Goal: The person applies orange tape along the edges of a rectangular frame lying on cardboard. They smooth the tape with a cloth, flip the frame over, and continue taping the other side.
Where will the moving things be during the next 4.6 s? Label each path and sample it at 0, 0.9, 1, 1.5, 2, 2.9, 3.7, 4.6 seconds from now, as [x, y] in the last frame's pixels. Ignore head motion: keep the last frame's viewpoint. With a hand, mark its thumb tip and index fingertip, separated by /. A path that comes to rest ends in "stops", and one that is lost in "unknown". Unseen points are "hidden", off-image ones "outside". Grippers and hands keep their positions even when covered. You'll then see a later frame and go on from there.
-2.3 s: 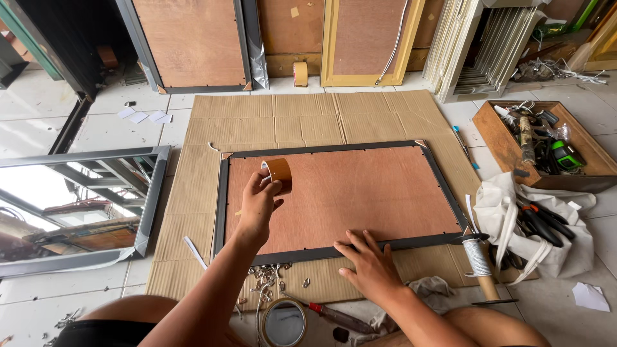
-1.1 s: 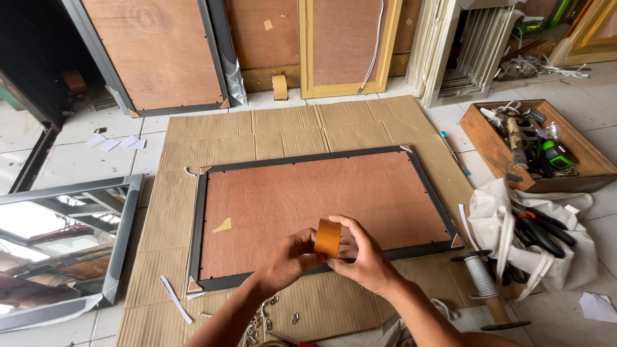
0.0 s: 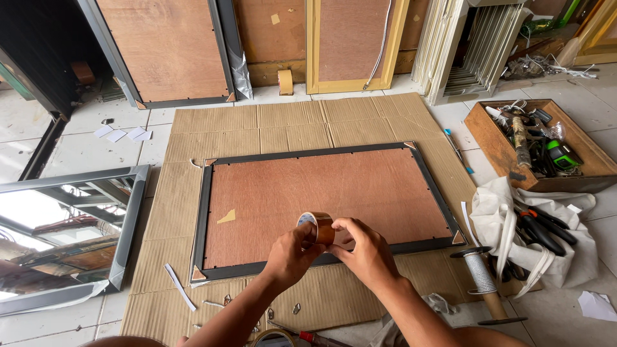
right hand: [329, 250]/[335, 228] [327, 248]/[340, 235] [327, 248]/[342, 240] [327, 246]/[338, 235] [326, 247]/[333, 228] [336, 238]/[336, 220] [343, 240]/[347, 237] [335, 238]/[332, 232]

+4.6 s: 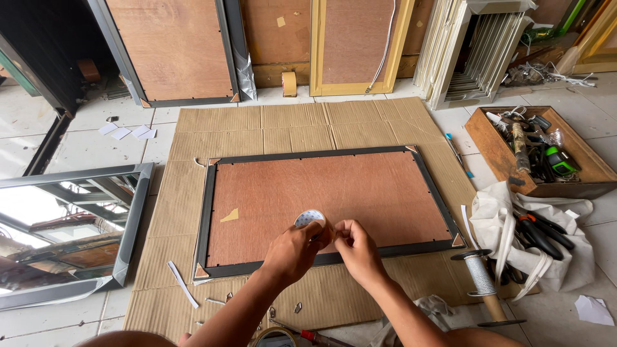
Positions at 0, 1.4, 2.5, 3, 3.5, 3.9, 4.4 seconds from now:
orange tape roll: [313, 227] [323, 242] stops
off-white wiping cloth: [432, 310] [432, 310] [432, 310] [432, 310] [419, 321] [413, 331] [486, 288]
left hand: [320, 239]/[319, 243] [332, 255]/[328, 233] [333, 244]/[330, 240] [333, 246]/[321, 222] [329, 243]/[325, 234] [331, 249]/[326, 231] [333, 246]/[327, 228]
right hand: [338, 239]/[335, 233] [457, 231]/[460, 230] [460, 235]/[469, 230] [461, 227]/[474, 231] [410, 293]/[410, 294] [430, 325]/[411, 298] [471, 246]/[472, 260]

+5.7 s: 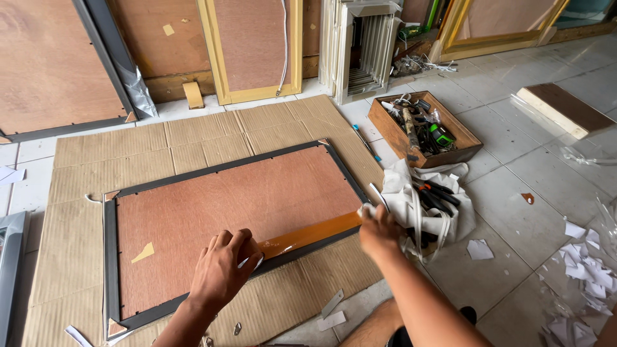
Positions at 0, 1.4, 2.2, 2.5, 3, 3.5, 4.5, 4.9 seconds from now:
orange tape roll: [249, 255] [187, 270] [110, 316] [108, 315] [151, 277] [126, 247] [152, 267] [152, 264]
dark rectangular frame with plywood backing: [236, 228] [236, 228] [236, 228] [239, 225] [260, 202] stops
off-white wiping cloth: [367, 212] [301, 239] [245, 267] [230, 271] [300, 225] [316, 222] [193, 261] [322, 221]
left hand: [257, 253]/[249, 246] [177, 268]/[195, 246] [141, 310]/[144, 286] [142, 286]/[120, 271] [181, 254]/[161, 255] [153, 216]/[158, 226] [168, 248]/[162, 247] [168, 249]/[162, 252]
right hand: [373, 231]/[366, 208] [310, 254]/[299, 234] [261, 280]/[249, 260] [243, 287]/[232, 267] [316, 253]/[304, 225] [326, 247]/[316, 217] [205, 283]/[190, 258] [334, 242]/[320, 217]

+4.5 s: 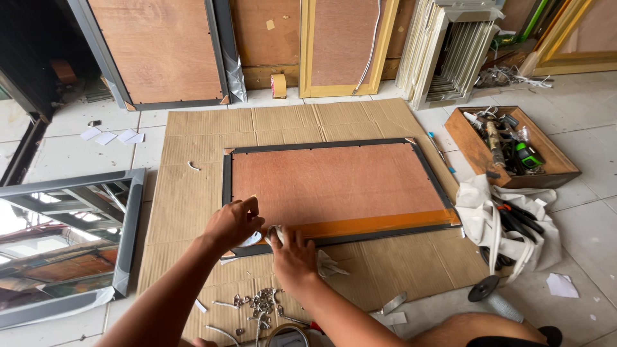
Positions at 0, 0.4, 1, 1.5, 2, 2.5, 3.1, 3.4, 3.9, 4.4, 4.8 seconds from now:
orange tape roll: [249, 233] [251, 230] [216, 230] [182, 240] [186, 240] [179, 242] [181, 239] stops
off-white wiping cloth: [279, 235] [394, 222] [292, 230] [290, 230] [249, 238] [232, 241] [222, 230] [245, 239] [338, 271] [335, 284] [335, 284]
flat gray metal blade: [393, 304] [393, 304] [393, 304] [393, 304] [393, 304] [393, 304] [393, 304] [393, 304] [393, 304] [391, 297] [261, 244]
left hand: [257, 220]/[252, 218] [259, 220]/[253, 222] [217, 225]/[229, 205] [202, 240]/[200, 227] [214, 242]/[208, 227] [206, 237]/[210, 225] [209, 238]/[212, 225] [209, 237]/[211, 224] [316, 295]/[332, 280] [292, 249]/[301, 231] [197, 225]/[189, 200]
right hand: [284, 257]/[272, 232] [402, 244]/[390, 218] [302, 254]/[288, 228] [302, 253]/[286, 227] [261, 260]/[242, 243] [245, 261]/[221, 243] [223, 240]/[214, 234] [253, 250]/[242, 239] [349, 280]/[354, 279] [396, 307]/[395, 308] [252, 242]/[263, 247]

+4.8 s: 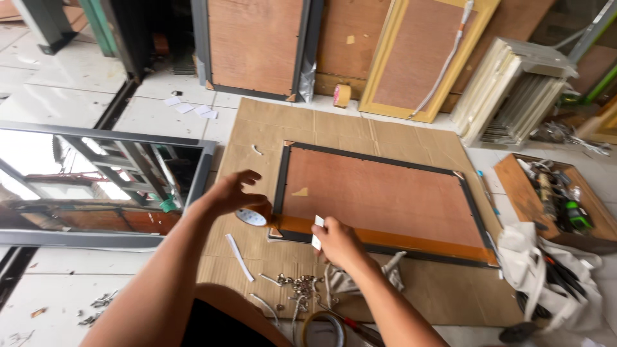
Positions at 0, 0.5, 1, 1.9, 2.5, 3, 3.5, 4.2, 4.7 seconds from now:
orange tape roll: [254, 211] [249, 211] [251, 212] [358, 217] [388, 243] [338, 220] [353, 224] stops
flat gray metal blade: [318, 232] [274, 220] [274, 221] [391, 290] [384, 283] stops
left hand: [265, 201]/[259, 179] [270, 210]/[269, 199] [265, 210]/[266, 203] [349, 218]/[351, 219] [382, 248]/[385, 248] [340, 234]/[339, 217] [356, 234]/[351, 214] [360, 231]/[360, 220] [356, 233]/[357, 217]
right hand: [312, 228]/[318, 236] [274, 219]/[278, 222] [275, 219]/[277, 223] [395, 291]/[407, 302] [398, 246]/[394, 243] [457, 235]/[455, 242] [487, 250]/[489, 249] [485, 262]/[486, 259] [481, 259]/[483, 264]

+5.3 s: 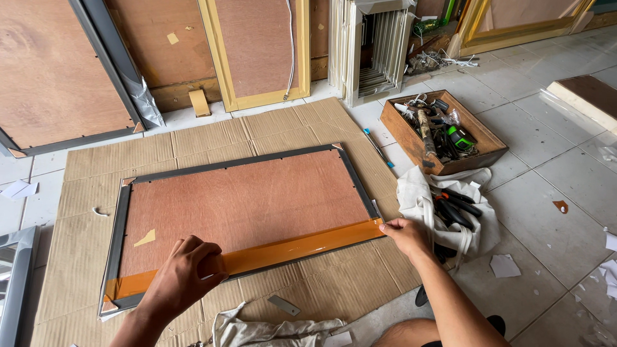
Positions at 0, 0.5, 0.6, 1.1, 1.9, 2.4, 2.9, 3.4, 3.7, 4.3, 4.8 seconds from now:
orange tape roll: [209, 267] [209, 267] [210, 267] [212, 268] [214, 270] [215, 268] [215, 269] [217, 268] [213, 265] [214, 270] [239, 233]
off-white wiping cloth: [268, 330] [268, 330] [268, 330] [268, 330] [323, 289] [375, 238] [335, 246] [293, 252] [375, 227] [352, 235] [375, 232]
left hand: [223, 274]/[221, 255] [223, 274]/[221, 256] [224, 274]/[222, 256] [224, 269]/[220, 256] [224, 270]/[218, 257] [223, 271]/[219, 257] [223, 272]/[220, 257] [229, 271]/[222, 255] [228, 273]/[215, 238] [223, 276]/[210, 263] [242, 232]/[236, 215]
right hand: [380, 227]/[384, 230] [381, 228]/[393, 219] [381, 228]/[385, 228] [385, 236]/[384, 223] [316, 267]/[326, 263] [370, 232]/[379, 245] [331, 246]/[342, 247] [287, 248]/[297, 255] [374, 236]/[372, 230] [350, 240]/[356, 229] [382, 249]/[370, 231]

